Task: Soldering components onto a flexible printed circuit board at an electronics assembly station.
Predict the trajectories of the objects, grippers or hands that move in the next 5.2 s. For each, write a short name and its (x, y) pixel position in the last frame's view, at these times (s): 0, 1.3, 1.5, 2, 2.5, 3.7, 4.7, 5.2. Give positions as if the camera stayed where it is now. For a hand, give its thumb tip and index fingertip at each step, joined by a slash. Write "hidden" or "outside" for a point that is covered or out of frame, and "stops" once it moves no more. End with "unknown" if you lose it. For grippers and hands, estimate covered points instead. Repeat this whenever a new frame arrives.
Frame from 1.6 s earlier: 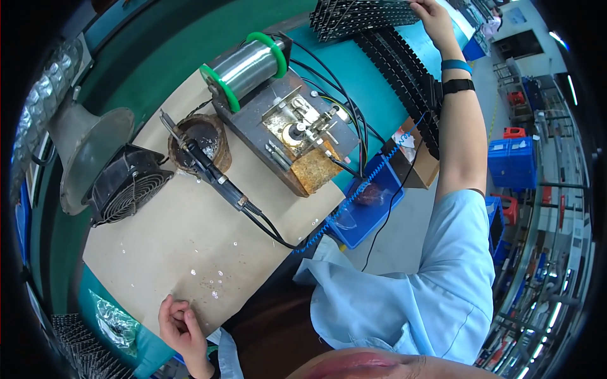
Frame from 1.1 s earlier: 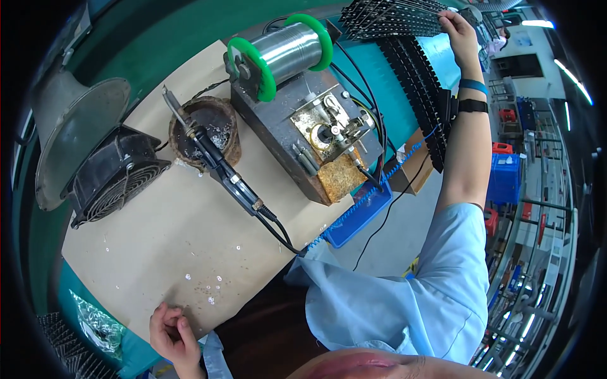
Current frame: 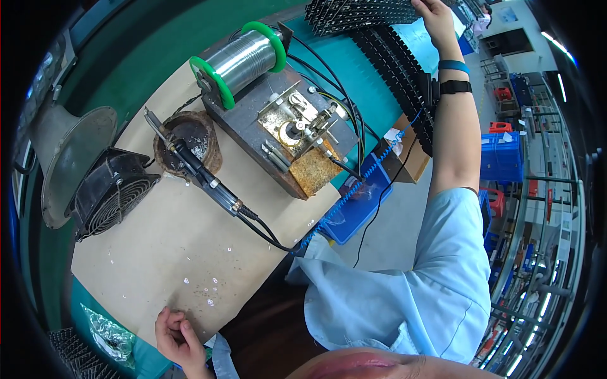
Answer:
green plastic bag of components: (108, 336) (108, 336) (108, 336) (108, 336) (108, 336) (121, 346) (128, 357) (131, 360)
right hand: (414, 1)/(413, 2) (420, 8)/outside (476, 75)/(477, 53) (285, 375)/(272, 367) outside (134, 370)/(127, 366) outside outside

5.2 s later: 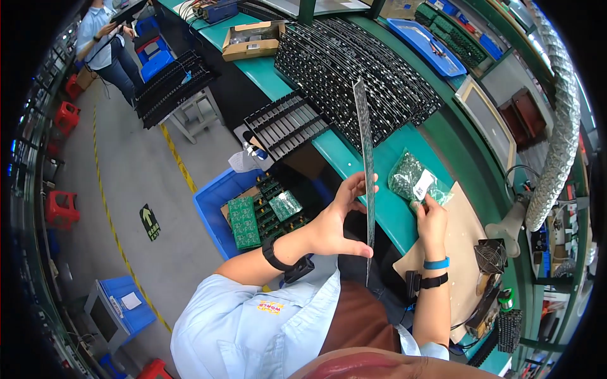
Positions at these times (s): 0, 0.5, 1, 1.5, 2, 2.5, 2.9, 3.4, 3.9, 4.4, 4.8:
black keyboard circuit board: (370, 161) (371, 156) (375, 156) (447, 194) (458, 225) (463, 235) (474, 251) (513, 267) (506, 288) (501, 284) (511, 266)
green plastic bag of components: (415, 180) (417, 184) (418, 186) (437, 181) stops
right hand: (415, 205)/(421, 197) (422, 210)/(427, 209) (433, 209)/(433, 205) (448, 205)/(450, 200) (469, 266)/(471, 262) (465, 288)/(466, 284) (463, 292)/(467, 288) (468, 295)/(470, 291) (492, 301)/(488, 297) (487, 296)/(484, 287) (495, 290)/(494, 280)

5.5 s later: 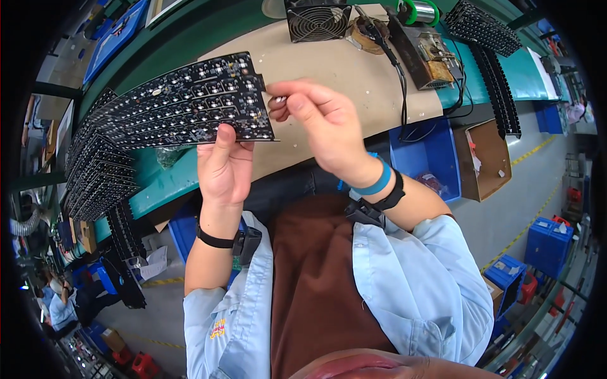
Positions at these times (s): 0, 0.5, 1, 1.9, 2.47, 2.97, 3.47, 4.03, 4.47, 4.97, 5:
black keyboard circuit board: (171, 109) (181, 200) (210, 228) (215, 230) (214, 234) (213, 234) (214, 234) (223, 233) (215, 227) (187, 202) (181, 197)
small black switch component: (279, 99) (299, 117) (295, 142) (290, 178) (289, 181) (288, 181) (288, 181) (295, 181) (287, 176) (281, 129) (277, 122)
left hand: (223, 127)/(222, 102) (209, 178)/(210, 162) (223, 203)/(224, 186) (221, 205)/(226, 188) (222, 211)/(227, 192) (229, 207)/(226, 193) (223, 211)/(229, 189) (231, 210)/(237, 190) (225, 204)/(230, 185) (215, 168)/(210, 151) (216, 166)/(209, 149)
right hand: (284, 102)/(270, 90) (303, 123)/(293, 106) (307, 155)/(297, 148) (300, 176)/(290, 169) (298, 179)/(289, 172) (296, 180)/(288, 173) (296, 178)/(287, 171) (303, 178)/(295, 171) (295, 175)/(286, 167) (285, 128)/(275, 119) (282, 125)/(272, 116)

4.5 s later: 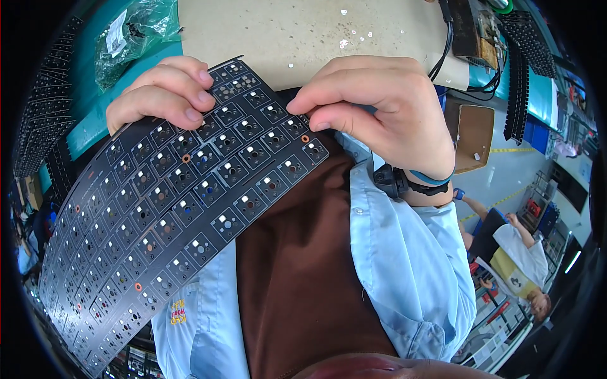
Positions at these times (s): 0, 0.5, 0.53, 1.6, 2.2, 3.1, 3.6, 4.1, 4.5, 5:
black keyboard circuit board: (164, 202) (103, 177) (91, 167) (24, 189) hidden hidden hidden hidden hidden hidden
small black switch component: (304, 117) (340, 32) (338, 16) hidden outside outside hidden hidden hidden hidden
left hand: (182, 156)/(194, 119) (168, 88)/(164, 52) (170, 85)/(161, 49) (305, 84)/outside (282, 72)/outside (236, 16)/outside (227, 73)/outside (164, 116)/(177, 10) (165, 109)/(183, 5) (180, 120)/(183, 8)
right hand: (318, 118)/(306, 101) (347, 34)/(336, 10) (344, 24)/(333, 1) outside outside outside (301, 8)/outside (279, 34)/outside (298, 18)/outside (294, 15)/outside

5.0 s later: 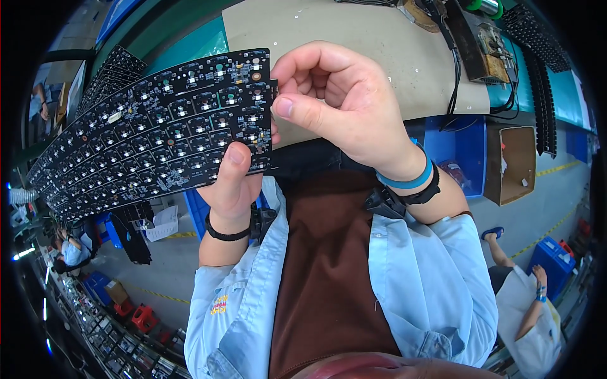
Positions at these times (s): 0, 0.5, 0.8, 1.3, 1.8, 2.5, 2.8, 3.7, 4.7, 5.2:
black keyboard circuit board: (152, 140) (148, 145) (155, 137) (165, 203) (212, 236) (248, 262) (250, 263) (241, 263) (132, 217) (138, 203)
left hand: (238, 151)/(234, 95) (238, 153)/(233, 98) (238, 150)/(234, 96) (256, 160)/(252, 111) (271, 180)/(258, 118) (285, 216)/(279, 155) (287, 222)/(284, 166) (286, 207)/(288, 193) (265, 221)/(264, 189) (243, 161)/(243, 138)
right hand: (279, 104)/(272, 81) (277, 107)/(273, 82) (280, 107)/(273, 82) (279, 120)/(273, 88) (288, 132)/(276, 108) (299, 162)/(296, 137) (302, 164)/(290, 140) (290, 172)/(293, 142) (297, 149)/(300, 140) (264, 95)/(259, 85)

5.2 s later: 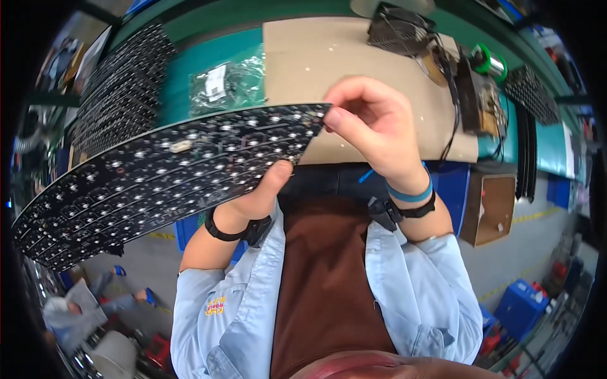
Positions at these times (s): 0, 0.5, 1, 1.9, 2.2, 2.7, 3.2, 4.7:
black keyboard circuit board: (171, 175) (192, 162) (198, 141) (232, 101) (275, 74) (349, 71) (371, 68) (297, 47)
left hand: (285, 163)/(292, 143) (297, 160)/(287, 124) (299, 154)/(294, 119) (315, 147)/(304, 99) (330, 137)/(328, 84) (351, 118)/(373, 94) (341, 95)/(389, 81) (328, 92)/(351, 63)
right hand: (331, 111)/(329, 103) (336, 112)/(332, 102) (344, 106)/(337, 93) (359, 98)/(353, 81) (391, 94)/(386, 66) (427, 100)/(422, 69) (421, 98)/(421, 76) (453, 111)/(440, 95)

